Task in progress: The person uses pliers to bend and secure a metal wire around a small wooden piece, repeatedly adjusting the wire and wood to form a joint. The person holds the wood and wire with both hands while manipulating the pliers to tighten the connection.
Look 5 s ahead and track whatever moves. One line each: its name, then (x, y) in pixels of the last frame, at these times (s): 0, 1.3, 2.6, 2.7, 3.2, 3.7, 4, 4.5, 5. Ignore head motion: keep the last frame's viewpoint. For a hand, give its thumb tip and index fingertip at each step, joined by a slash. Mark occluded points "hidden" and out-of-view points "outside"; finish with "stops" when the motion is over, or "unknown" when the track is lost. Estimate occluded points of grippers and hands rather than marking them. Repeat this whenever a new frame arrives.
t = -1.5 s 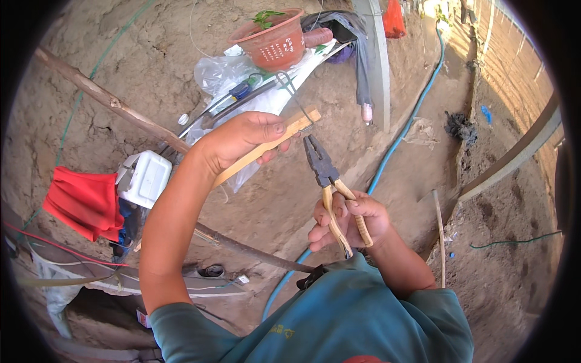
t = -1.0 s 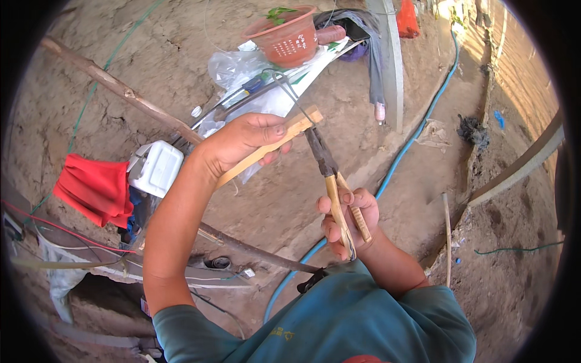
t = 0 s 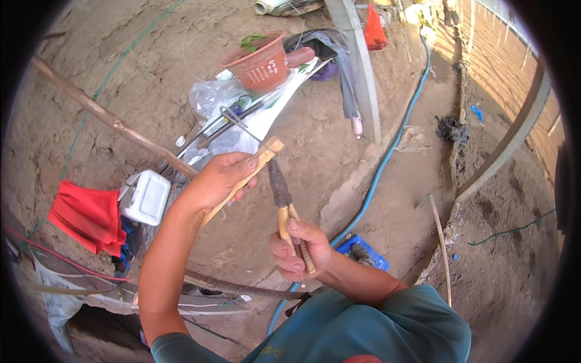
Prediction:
pliers with yellow handles: (285, 207) (293, 214) (349, 156) (348, 156) (359, 172) (356, 164) (352, 161) (348, 155) (341, 157)
long wooden strip: (211, 215) (189, 230) (242, 185) (240, 185) (236, 186) (236, 188) (232, 191) stops
hooked metal wire: (242, 127) (231, 148) (282, 118) (280, 117) (277, 125) (277, 126) (274, 124) (278, 119) (279, 111)
left hand: (258, 158)/(260, 171) (262, 178)/(256, 155) (313, 131)/(299, 122) (312, 132)/(299, 121) (310, 138)/(296, 120) (309, 141)/(295, 124) (305, 141)/(291, 126) (308, 137)/(294, 127) (301, 140)/(286, 132)
right hand: (291, 219)/(288, 242) (296, 224)/(294, 245) (347, 171)/(347, 184) (349, 171)/(347, 186) (372, 177)/(357, 195) (369, 172)/(353, 192) (358, 172)/(345, 186) (348, 165)/(350, 182) (339, 167)/(338, 186)

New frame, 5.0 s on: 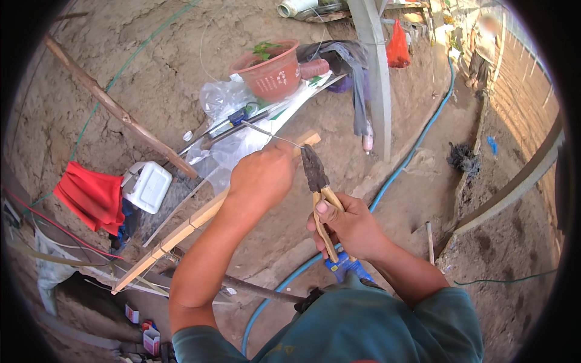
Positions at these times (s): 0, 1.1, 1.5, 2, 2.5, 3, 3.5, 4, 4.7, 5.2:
pliers with yellow handles: (321, 191) (329, 192) (306, 109) (285, 102) (273, 86) (267, 90) (264, 97) (262, 101) (311, 115) (284, 123)
hooked metal wire: (271, 134) (285, 117) (288, 114) (281, 116) (282, 124) (278, 126) (276, 133) (275, 133) (266, 129) (266, 123)
left hand: (290, 163)/(278, 152) (287, 164)/(272, 150) (295, 167)/(281, 148) (296, 168)/(280, 154) (296, 172)/(278, 157) (295, 167)/(275, 162) (295, 165)/(276, 162) (294, 166)/(275, 161) (288, 166)/(270, 159) (283, 177)/(267, 160)
right hand: (315, 201)/(314, 216) (332, 199)/(325, 210) (302, 137)/(312, 127) (281, 127)/(297, 122) (270, 117)/(288, 114) (265, 120)/(282, 119) (262, 127)/(272, 117) (259, 125)/(274, 124) (291, 153)/(303, 144) (277, 149)/(293, 151)

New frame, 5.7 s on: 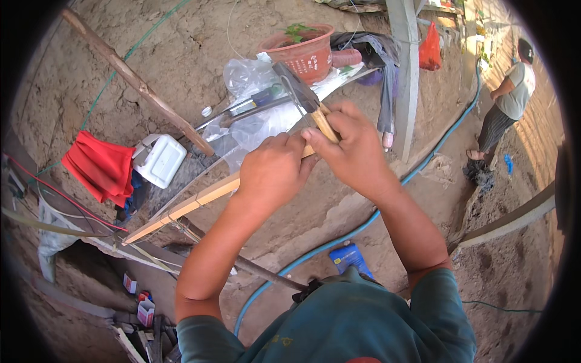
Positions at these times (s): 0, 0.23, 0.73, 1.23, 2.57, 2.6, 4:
pliers with yellow handles: (317, 111) (315, 111) (314, 91) (339, 193) (338, 192) (339, 193) (329, 194)
hooked metal wire: (297, 102) (296, 102) (301, 106) (300, 109) (299, 110) (300, 110) (307, 108)
left hand: (310, 160)/(294, 147) (310, 158)/(294, 148) (312, 153)/(293, 142) (306, 155)/(289, 143) (305, 159)/(287, 149) (305, 159)/(287, 149) (293, 158)/(284, 148)
right hand: (306, 135)/(323, 129) (308, 134)/(325, 129) (317, 120)/(327, 116) (360, 234)/(340, 217) (365, 230)/(352, 217) (365, 230)/(352, 217) (335, 240)/(331, 224)

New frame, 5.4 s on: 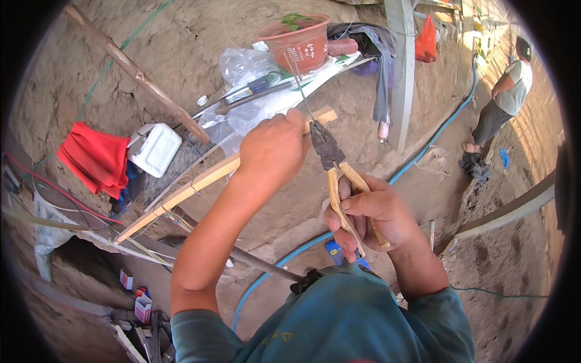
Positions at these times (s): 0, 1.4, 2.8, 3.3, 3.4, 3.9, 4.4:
pliers with yellow handles: (337, 166) (365, 142) (367, 112) (356, 89) (337, 88) (304, 109) (297, 109)
long wooden strip: (224, 168) (221, 168) (231, 171) (236, 163) (237, 165) (229, 175) (227, 173)
hooked metal wire: (300, 87) (304, 93) (305, 95) (318, 97) (321, 97) (310, 98) (301, 96)
left hand: (305, 137)/(288, 129) (306, 138)/(284, 133) (320, 146)/(296, 142) (326, 144)/(301, 137) (327, 144)/(304, 137) (322, 159)/(296, 145) (317, 159)/(292, 144)
right hand: (346, 203)/(345, 198) (378, 165)/(367, 140) (384, 108)/(394, 90) (350, 124)/(350, 122) (332, 128)/(337, 118) (311, 133)/(322, 126) (305, 130)/(320, 123)

